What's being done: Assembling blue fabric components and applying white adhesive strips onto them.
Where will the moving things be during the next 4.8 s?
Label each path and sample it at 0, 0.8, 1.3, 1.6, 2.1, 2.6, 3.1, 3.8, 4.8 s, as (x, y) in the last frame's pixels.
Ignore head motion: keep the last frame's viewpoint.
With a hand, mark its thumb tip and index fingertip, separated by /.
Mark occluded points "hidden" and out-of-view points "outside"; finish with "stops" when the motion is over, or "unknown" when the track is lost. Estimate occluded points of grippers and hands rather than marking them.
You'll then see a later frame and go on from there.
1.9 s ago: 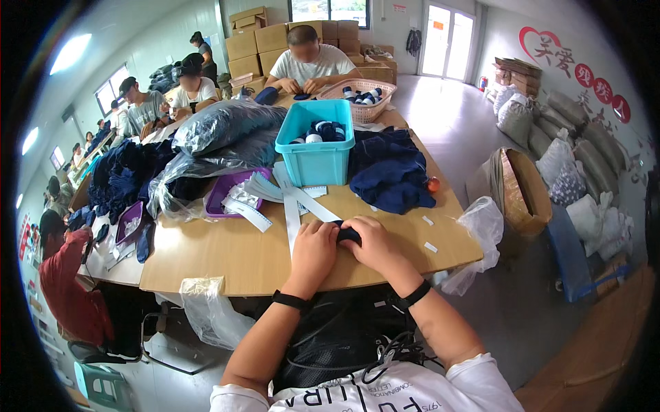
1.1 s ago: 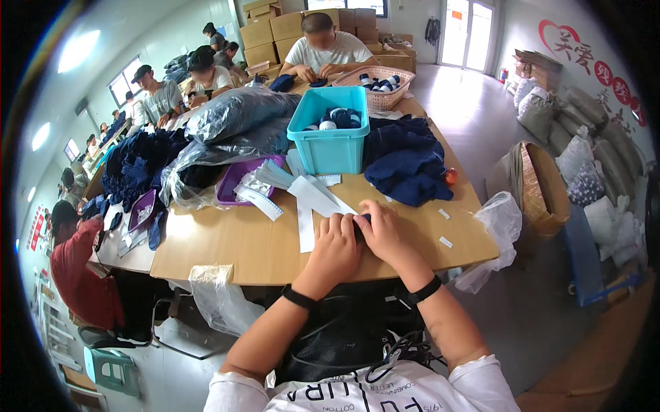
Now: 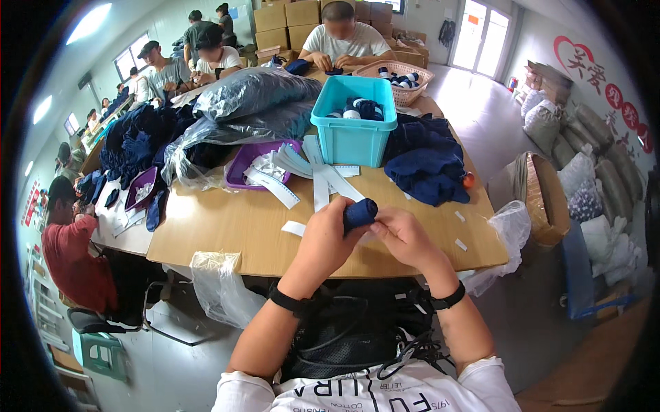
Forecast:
rolled navy socks: (359, 214) (348, 237) (361, 249) (390, 268) (399, 255) (378, 286) (262, 234) (238, 228) (251, 240)
left hand: (366, 227)/(355, 208) (360, 250)/(350, 227) (375, 263)/(365, 240) (387, 282)/(380, 236) (393, 275)/(381, 238) (373, 303)/(378, 268) (269, 252)/(253, 221) (243, 235)/(233, 221) (255, 249)/(244, 233)
right hand: (370, 227)/(368, 223) (352, 253)/(356, 231) (381, 266)/(390, 253) (389, 287)/(395, 251) (404, 274)/(411, 257) (383, 315)/(380, 276) (392, 275)/(370, 240) (211, 157)/(200, 153) (170, 208)/(168, 208)

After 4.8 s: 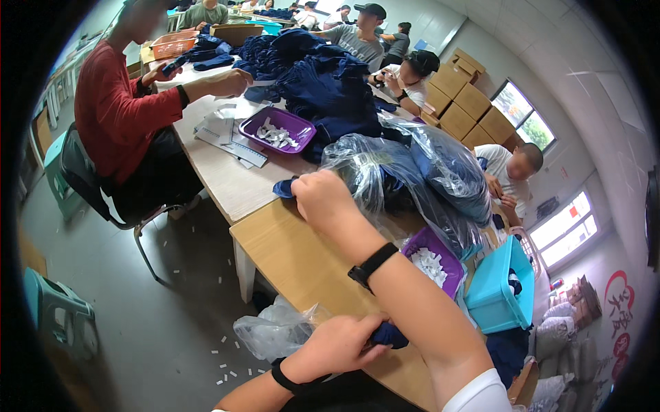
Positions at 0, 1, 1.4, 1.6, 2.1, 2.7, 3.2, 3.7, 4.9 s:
rolled navy socks: (388, 335) outside outside outside (446, 404) (444, 411) stops
navy satin eye mask: (288, 190) (473, 369) (454, 377) (454, 377) (457, 376) (464, 379) (461, 386) stops
left hand: (385, 346)/(385, 322) outside/(397, 407) outside/(424, 408) outside outside/(451, 394) outside/(449, 403) outside/(447, 401) outside/(443, 399) outside/(442, 399)
right hand: (303, 195)/(301, 193) (495, 371)/(497, 369) outside (467, 394)/(480, 383) (454, 398)/(461, 388) (449, 410)/(450, 405) (468, 354)/(465, 345) (476, 366)/(476, 361) (474, 363)/(477, 357)

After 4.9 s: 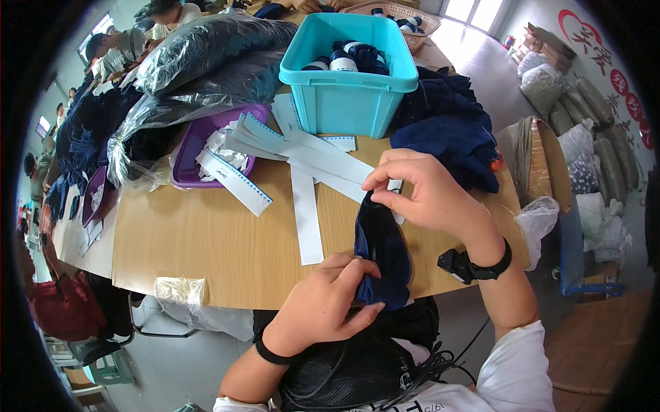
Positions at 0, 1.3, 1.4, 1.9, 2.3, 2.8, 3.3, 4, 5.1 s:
rolled navy socks: (379, 291) (369, 310) (363, 294) (365, 276) (370, 269) (377, 274) (377, 281) (368, 283) (373, 278)
navy satin eye mask: (383, 245) (365, 246) (363, 245) (365, 243) (367, 238) (367, 241) (367, 242) (370, 242) (376, 241)
left hand: (375, 307)/(369, 277) (368, 321)/(362, 293) (363, 308)/(351, 275) (364, 292)/(350, 257) (365, 287)/(356, 254) (358, 293)/(368, 263) (353, 293)/(375, 268) (361, 304)/(362, 270) (363, 289)/(363, 278)
right hand: (377, 198)/(373, 187) (387, 278)/(384, 259) (388, 284)/(381, 274) (391, 287)/(392, 271) (393, 295)/(400, 287) (384, 290)/(397, 254) (385, 286)/(384, 261) (386, 282)/(378, 268) (380, 294)/(381, 275)

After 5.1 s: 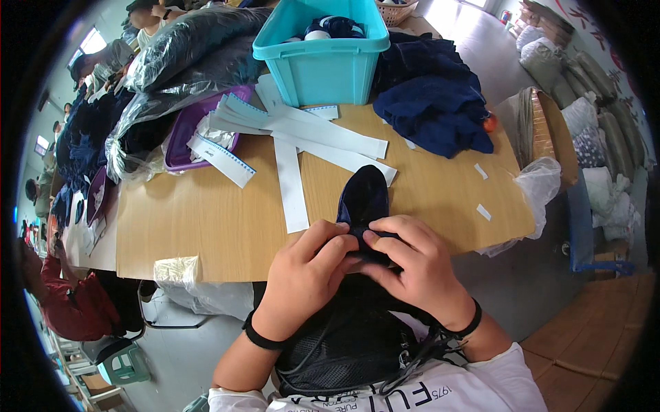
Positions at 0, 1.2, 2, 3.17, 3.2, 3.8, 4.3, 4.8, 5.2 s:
rolled navy socks: (363, 245) (358, 231) (357, 237) hidden hidden hidden outside hidden hidden
navy satin eye mask: (363, 206) (360, 204) (359, 218) (363, 232) (366, 231) (386, 237) hidden outside outside
left hand: (354, 259)/(352, 245) (347, 226)/(341, 197) (350, 233)/(348, 204) (347, 257)/(356, 239) (347, 256)/(356, 239) (360, 254)/(375, 236) unknown
right hand: (372, 263)/(371, 241) (368, 215)/(381, 193) (373, 221)/(376, 199) (373, 251)/(371, 237) (372, 252)/(370, 237) (362, 278)/(372, 213) unknown

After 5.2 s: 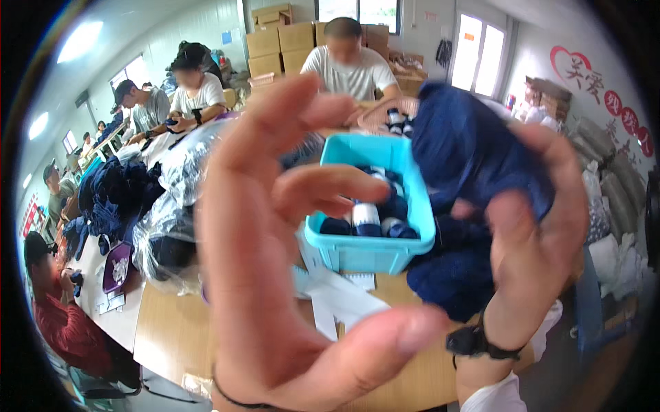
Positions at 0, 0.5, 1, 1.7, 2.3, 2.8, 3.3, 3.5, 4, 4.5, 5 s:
rolled navy socks: hidden hidden hidden hidden (329, 225) (333, 255) hidden hidden hidden hidden (515, 164)
navy satin eye mask: (476, 160) (529, 158) (500, 162) (412, 176) (399, 226) (396, 251) (460, 197) (523, 192) (531, 162) (537, 136) (551, 187)
white paper band with blue trim: hidden (353, 352) (368, 382) (378, 378) (378, 378) (378, 378) (378, 378) (378, 378) (427, 388) (439, 370) (480, 294)
left hand: (553, 286)/(268, 88) outside/(358, 383) outside (212, 406)/(239, 218) (408, 262)/(377, 184) (419, 301)/(358, 189) (367, 319)/(407, 189) (392, 397)/(376, 358) outside/(417, 396) outside/(433, 402) (443, 287)/(450, 267)
right hand: (496, 198)/(502, 122) (540, 162)/(525, 129) (509, 291)/(513, 225) (481, 223)/(480, 143) (381, 276)/(398, 282) (434, 349)/(400, 169) (525, 217)/(450, 122) (585, 144)/(512, 107) (550, 140)/(508, 107) (559, 162)/(532, 98) (560, 237)/(536, 116)

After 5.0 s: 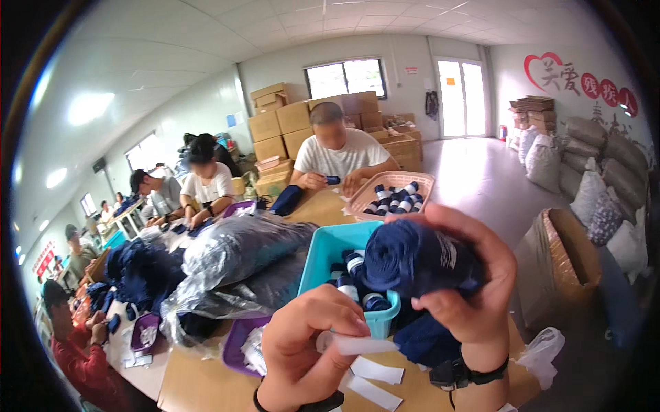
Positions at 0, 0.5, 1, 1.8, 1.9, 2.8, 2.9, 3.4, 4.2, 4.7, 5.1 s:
rolled navy socks: (390, 255) (329, 271) (318, 270) (313, 260) (318, 260) hidden hidden hidden hidden hidden hidden
navy satin eye mask: (431, 262) (371, 274) (358, 274) (342, 265) (346, 266) (343, 334) (337, 334) (348, 316) (361, 291) (365, 294) (379, 289)
white paper band with blue trim: (356, 344) (346, 311) (341, 300) (325, 277) (334, 276) (328, 246) (322, 252) (320, 256) (319, 309) (321, 312) (329, 314)
left hand: (359, 341)/(357, 328) (379, 334)/(361, 326) (368, 313)/(355, 298) (361, 301)/(347, 277) (363, 307)/(346, 279) (342, 280)/(357, 288) (336, 279)/(345, 292) (331, 288)/(356, 277) (345, 308)/(335, 293) (357, 320)/(338, 313) (354, 314)/(349, 307)
right hand: (425, 303)/(430, 198) (357, 316)/(357, 235) (349, 301)/(340, 242) (359, 331)/(345, 242) (358, 293)/(352, 234) (345, 370)/(328, 315) (339, 368)/(327, 318) (336, 332)/(345, 295) (340, 332)/(352, 250) (339, 340)/(371, 273) (348, 321)/(372, 268)

